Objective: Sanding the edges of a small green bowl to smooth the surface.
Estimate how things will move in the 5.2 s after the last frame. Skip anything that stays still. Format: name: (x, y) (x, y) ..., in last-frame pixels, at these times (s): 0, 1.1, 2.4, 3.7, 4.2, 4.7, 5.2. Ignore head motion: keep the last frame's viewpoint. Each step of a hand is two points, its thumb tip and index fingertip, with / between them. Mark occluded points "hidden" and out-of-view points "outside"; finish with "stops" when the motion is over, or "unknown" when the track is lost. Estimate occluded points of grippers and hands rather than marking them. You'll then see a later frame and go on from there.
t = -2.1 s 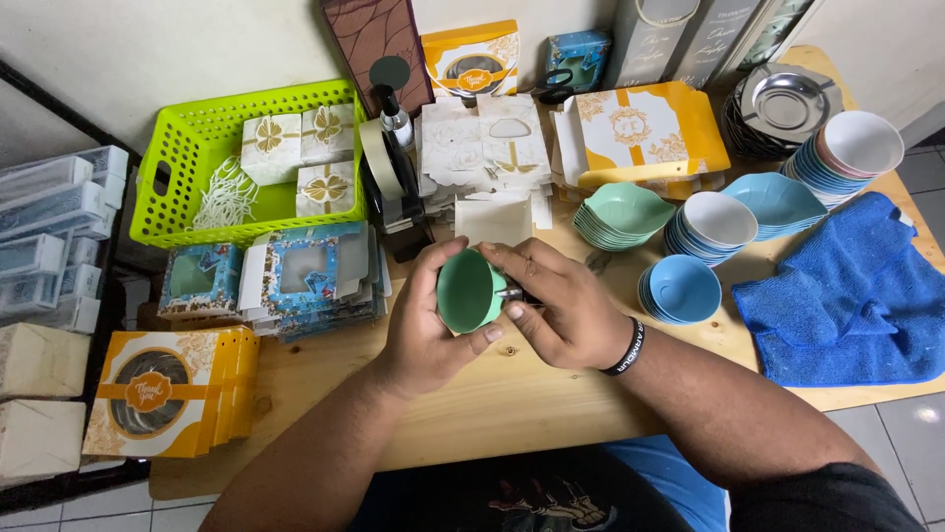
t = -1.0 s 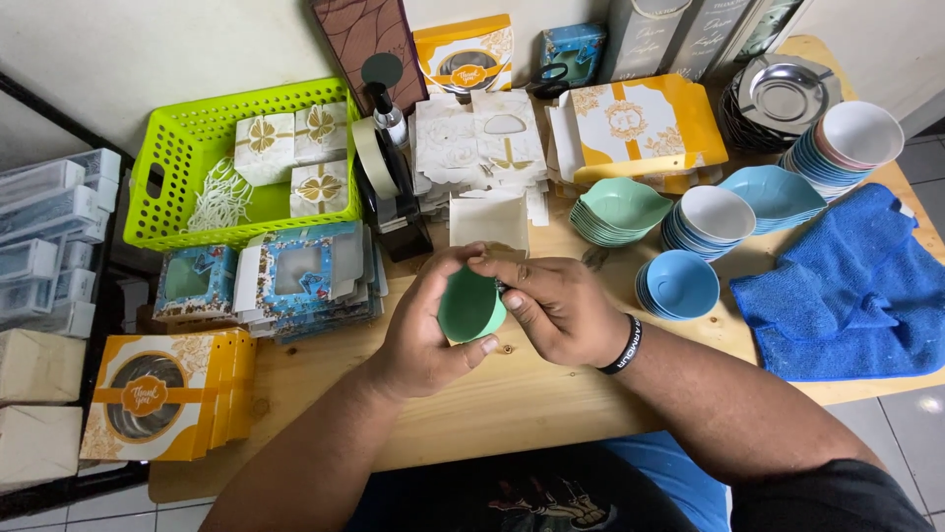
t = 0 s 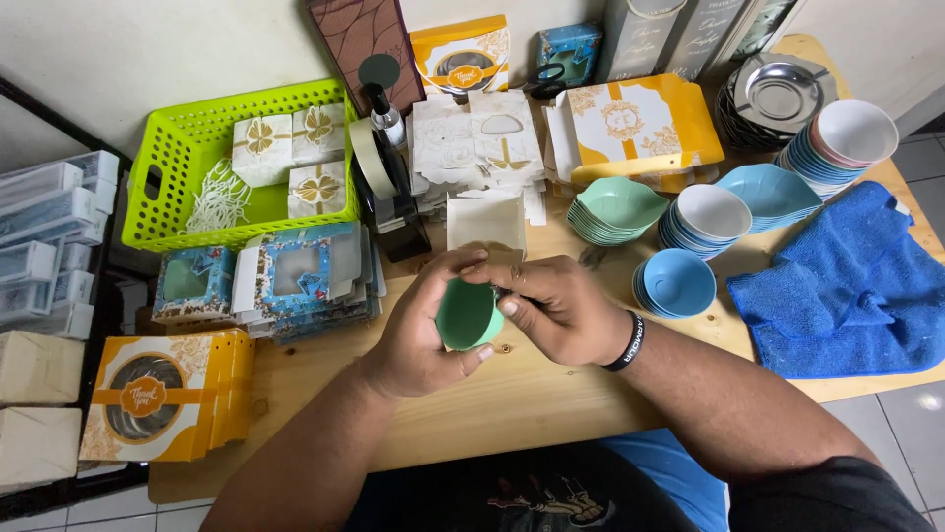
small green bowl: (468, 313) (474, 314) (463, 282) (459, 276) stops
small black-handled metal blade tool: (520, 297) (538, 263) (509, 288) stops
left hand: (494, 346)/(482, 260) (471, 370)/(489, 271) (489, 320)/(461, 236) (477, 312)/(453, 234) (484, 311)/(456, 232) (470, 309)/(449, 231) (465, 307)/(439, 227)
right hand: (504, 294)/(462, 273) (527, 269)/(505, 226) (495, 288)/(469, 247) (494, 281)/(466, 251) (495, 280)/(466, 262) (498, 272)/(472, 252) (496, 279)/(470, 264)

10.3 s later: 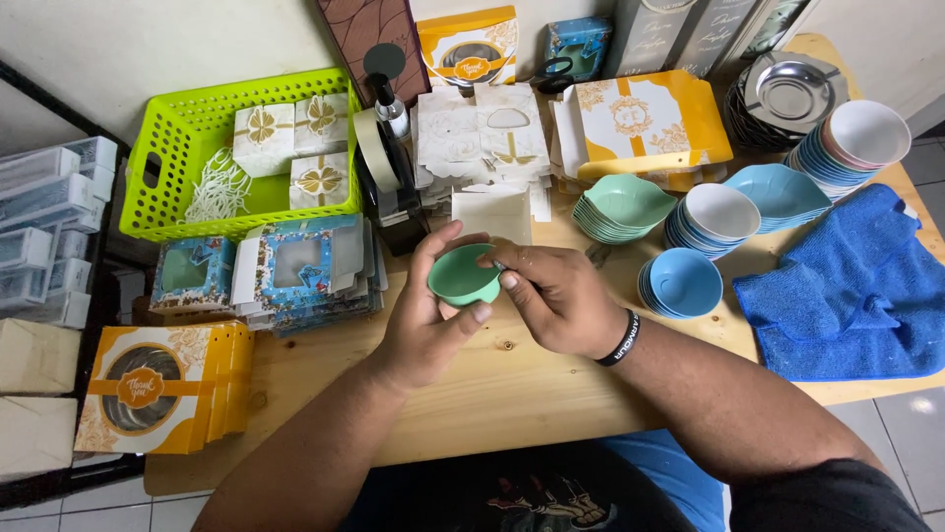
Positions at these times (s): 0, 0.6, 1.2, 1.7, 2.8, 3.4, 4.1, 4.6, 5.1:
small black-handled metal blade tool: (517, 275) (513, 289) (518, 285) (518, 289) (518, 294) (519, 293) (516, 295) (524, 283) (521, 280)
left hand: (490, 313)/(458, 226) (490, 310)/(443, 227) (485, 303)/(453, 227) (485, 305)/(451, 231) (477, 318)/(449, 230) (475, 326)/(449, 235) (480, 316)/(453, 234) (476, 302)/(449, 230) (483, 314)/(457, 250)
right hand: (505, 271)/(480, 258) (498, 285)/(476, 269) (497, 286)/(480, 263) (500, 290)/(482, 267) (506, 297)/(481, 272) (505, 291)/(477, 276) (501, 298)/(482, 277) (504, 281)/(486, 252) (504, 278)/(483, 256)

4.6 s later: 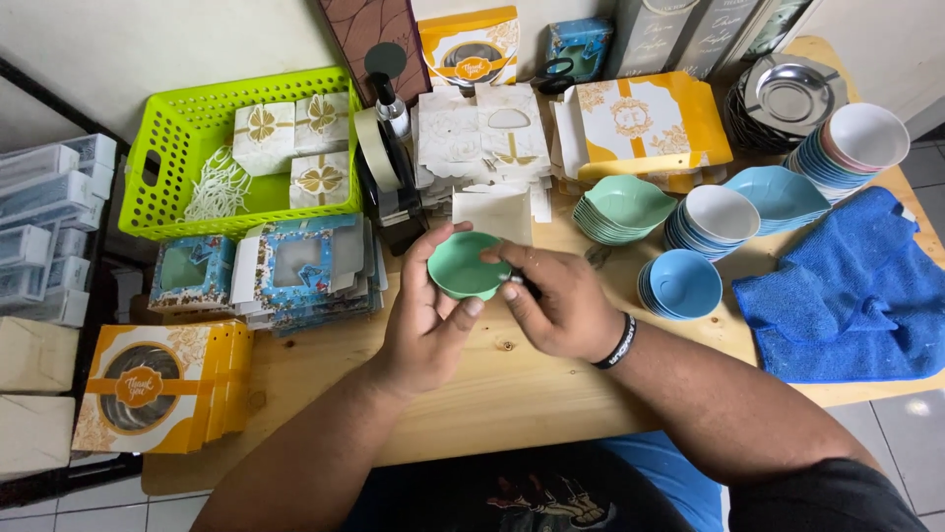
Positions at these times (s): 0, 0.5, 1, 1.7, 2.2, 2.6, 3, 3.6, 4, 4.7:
left hand: (476, 301)/(449, 229) (483, 314)/(457, 250) (484, 300)/(461, 244) (478, 301)/(454, 237) (479, 297)/(452, 239) (482, 298)/(453, 241) (482, 303)/(458, 244) (482, 310)/(455, 244) stops
right hand: (504, 280)/(486, 251) (504, 278)/(483, 255) (499, 282)/(480, 260) (495, 288)/(476, 268) (494, 289)/(475, 263) (494, 294)/(476, 263) (495, 289)/(476, 266) (507, 286)/(479, 266) (503, 296)/(479, 274) (509, 285)/(483, 259)

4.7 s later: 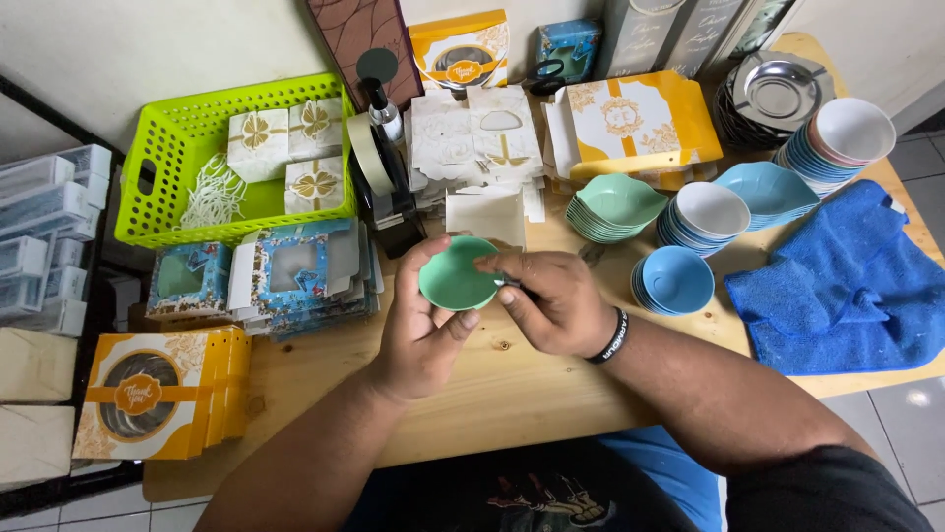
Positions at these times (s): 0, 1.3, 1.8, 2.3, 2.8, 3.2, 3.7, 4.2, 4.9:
small black-handled metal blade tool: (518, 284) (521, 302) (537, 269) (523, 250) (533, 265) (534, 256) (519, 248) (517, 240) (516, 261)
left hand: (473, 312)/(446, 241) (491, 304)/(457, 235) (485, 305)/(439, 233) (480, 307)/(438, 232) (483, 307)/(447, 231) stops
right hand: (502, 286)/(477, 260) (488, 310)/(496, 300) (525, 273)/(499, 257) (518, 250)/(510, 272) (570, 228)/(510, 271) (514, 246)/(519, 278) (521, 237)/(489, 249) (518, 249)/(502, 198) (529, 265)/(494, 227)

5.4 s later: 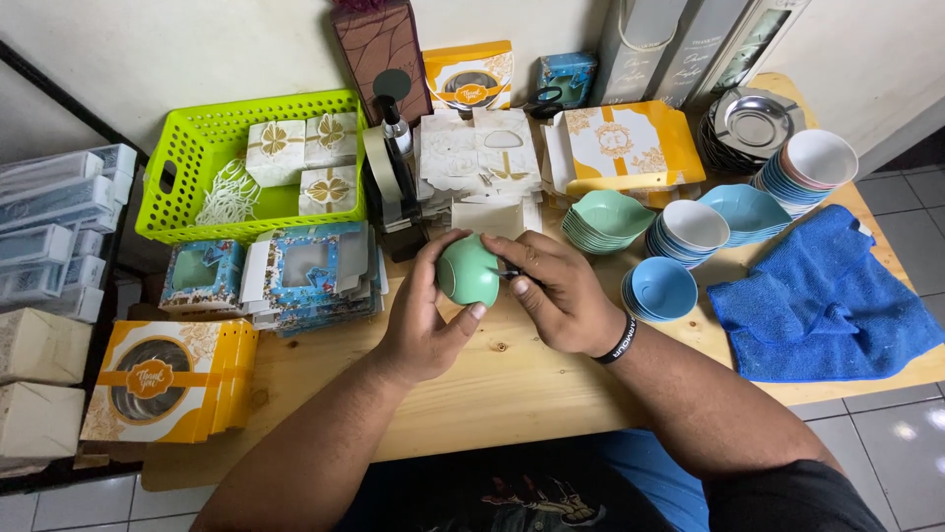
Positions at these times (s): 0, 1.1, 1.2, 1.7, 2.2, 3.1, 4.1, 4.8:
small green bowl: (470, 272) (460, 272) (460, 274) (463, 279) (483, 299) (476, 287) stops
small black-handled metal blade tool: (518, 273) (521, 279) (520, 279) (533, 291) (533, 282) (513, 289) stops
left hand: (482, 306)/(459, 234) (484, 309)/(441, 241) (485, 307)/(437, 243) (492, 309)/(435, 250) (478, 301)/(478, 293) stops
right hand: (517, 274)/(488, 238) (499, 282)/(484, 249) (499, 279)/(487, 248) (495, 295)/(490, 271) (503, 281)/(496, 285) (496, 291)/(476, 258) (502, 292)/(480, 266) (503, 290)/(480, 265)

